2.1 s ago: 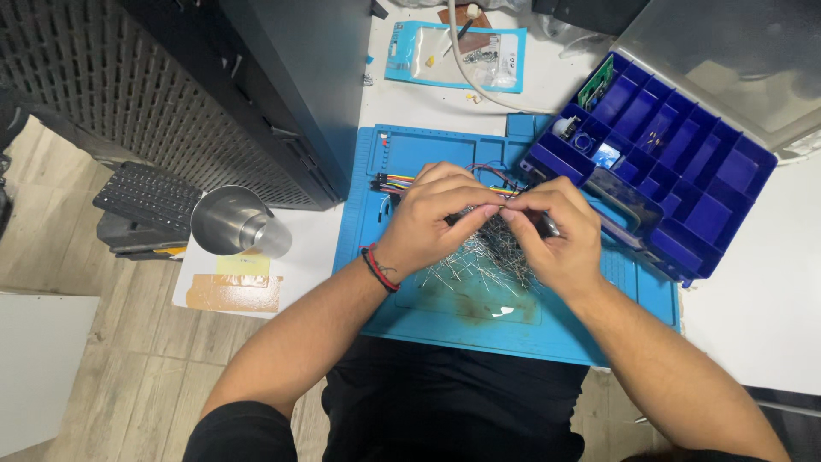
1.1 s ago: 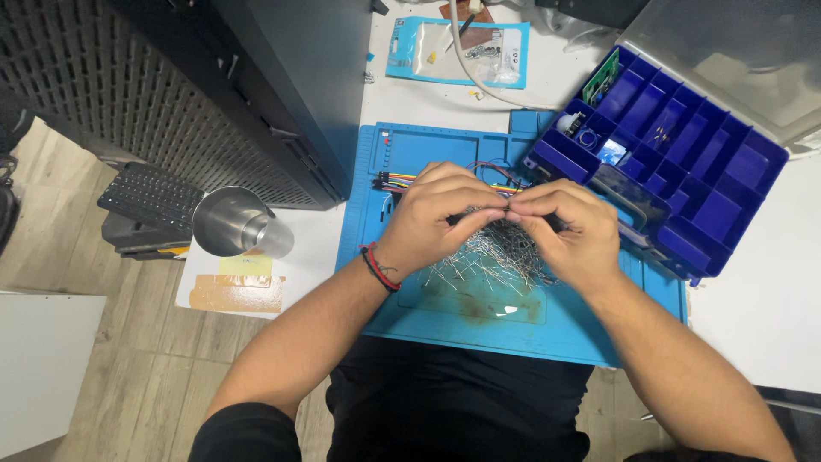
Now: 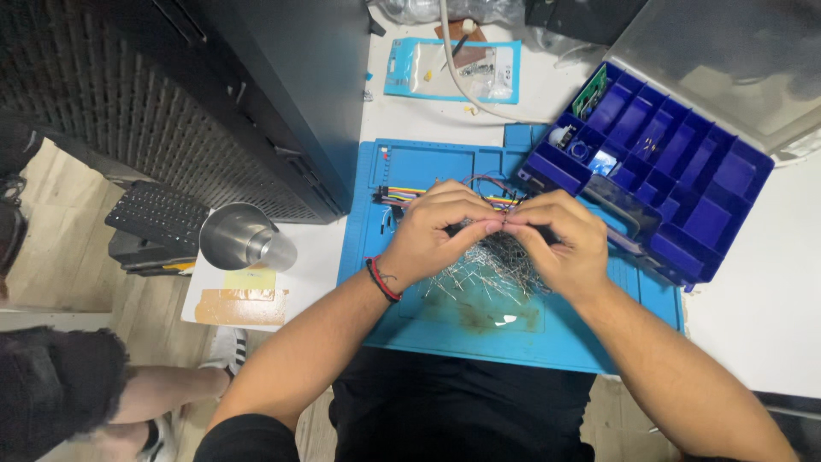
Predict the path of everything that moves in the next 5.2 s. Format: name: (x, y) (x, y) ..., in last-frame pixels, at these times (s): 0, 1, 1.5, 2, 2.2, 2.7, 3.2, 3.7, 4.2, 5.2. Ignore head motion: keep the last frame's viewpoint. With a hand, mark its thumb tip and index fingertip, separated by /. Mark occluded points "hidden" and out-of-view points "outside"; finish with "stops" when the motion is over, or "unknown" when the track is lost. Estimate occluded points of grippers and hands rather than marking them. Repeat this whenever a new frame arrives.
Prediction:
small electronic component with wire leads: (504, 221) (507, 221) (671, 133) hidden hidden hidden hidden hidden hidden hidden
left hand: (499, 223)/(503, 221) (498, 224)/(504, 222) (490, 211)/(491, 203) (489, 206)/(490, 206) (484, 213)/(500, 210) (479, 247)/(480, 234) (485, 246)/(485, 236) (506, 236)/(509, 227) (508, 233)/(513, 229) (505, 233)/(506, 235)
right hand: (504, 219)/(508, 219) (508, 219)/(514, 218) (683, 133)/(684, 131) (669, 127)/(673, 85) (562, 194)/(558, 168) (505, 258)/(514, 241) (503, 248)/(516, 242) (520, 228)/(519, 225) (517, 235)/(517, 222) (514, 236)/(516, 230)

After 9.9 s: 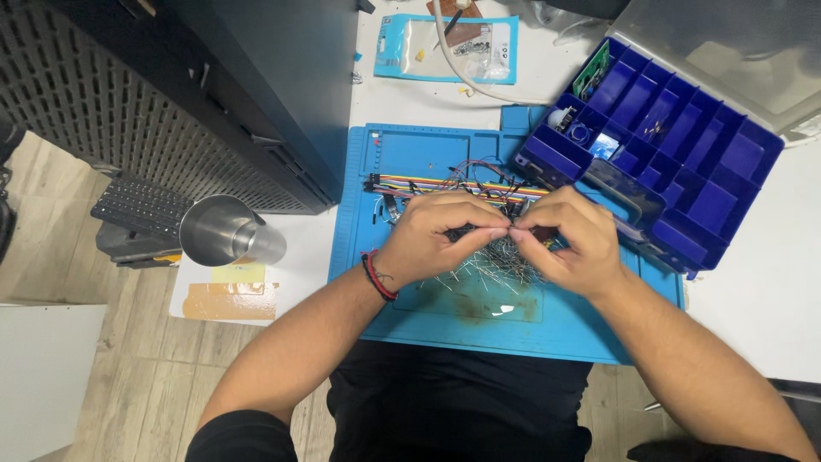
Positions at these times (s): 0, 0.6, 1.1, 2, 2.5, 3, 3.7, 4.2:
small resistor with wire leads: (511, 227) (584, 183) hidden hidden hidden hidden hidden hidden
left hand: (503, 229)/(511, 228) (492, 210)/(494, 208) (502, 216)/(502, 214) (484, 239)/(496, 223) (489, 235)/(487, 231) (504, 224)/(509, 216) (508, 226)/(514, 220) (512, 230)/(514, 222)
right hand: (511, 226)/(518, 225) (603, 170)/(602, 179) (719, 137)/(737, 129) (512, 252)/(518, 235) (513, 234)/(520, 227) (510, 233)/(515, 217) (516, 220)/(516, 220) (517, 223)/(519, 220)

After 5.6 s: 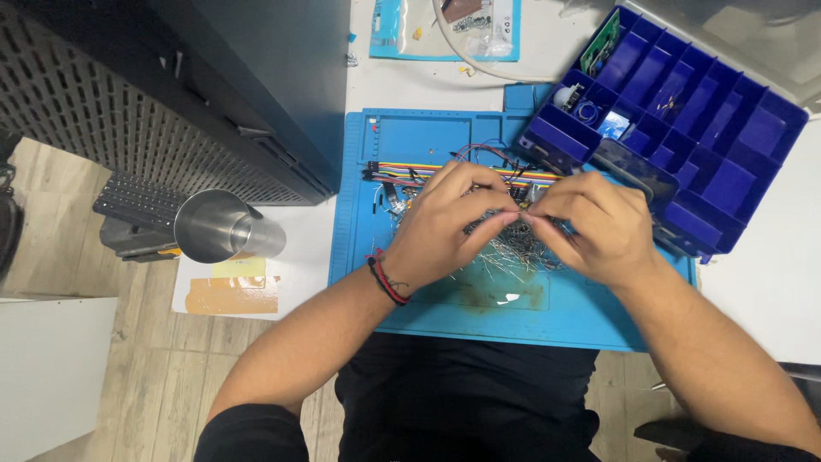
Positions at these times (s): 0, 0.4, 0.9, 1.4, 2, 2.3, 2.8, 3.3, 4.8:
small resistor with wire leads: (521, 212) (519, 213) (520, 214) (518, 209) (517, 212) (513, 207) (517, 195) (711, 69) hidden
left hand: (511, 214)/(514, 206) (505, 211)/(509, 206) (510, 215)/(510, 212) (508, 213)/(509, 209) (505, 216)/(510, 212) (508, 211)/(507, 205) (498, 196)/(510, 192) (484, 193)/(491, 202) (468, 219)/(472, 209)
right hand: (526, 208)/(528, 208) (528, 205)/(528, 212) (521, 211)/(525, 213) (522, 206)/(525, 208) (519, 210)/(518, 208) (513, 228)/(523, 173) (511, 223)/(532, 163) (680, 98)/(751, 36) (505, 237)/(508, 220)

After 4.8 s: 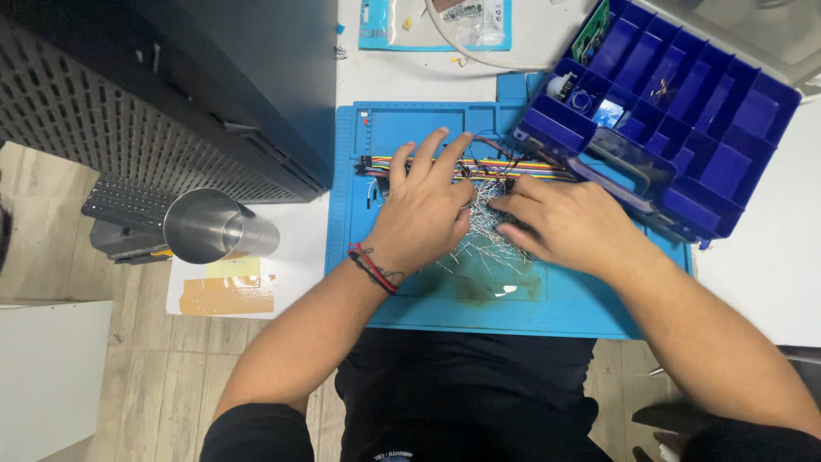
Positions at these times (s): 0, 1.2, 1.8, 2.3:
left hand: (463, 211)/(467, 201) (455, 206)/(461, 197) (432, 193)/(453, 176) (463, 204)/(466, 191)
right hand: (500, 228)/(503, 211) (616, 270)/(767, 212) (598, 258)/(726, 222) outside/(817, 400)

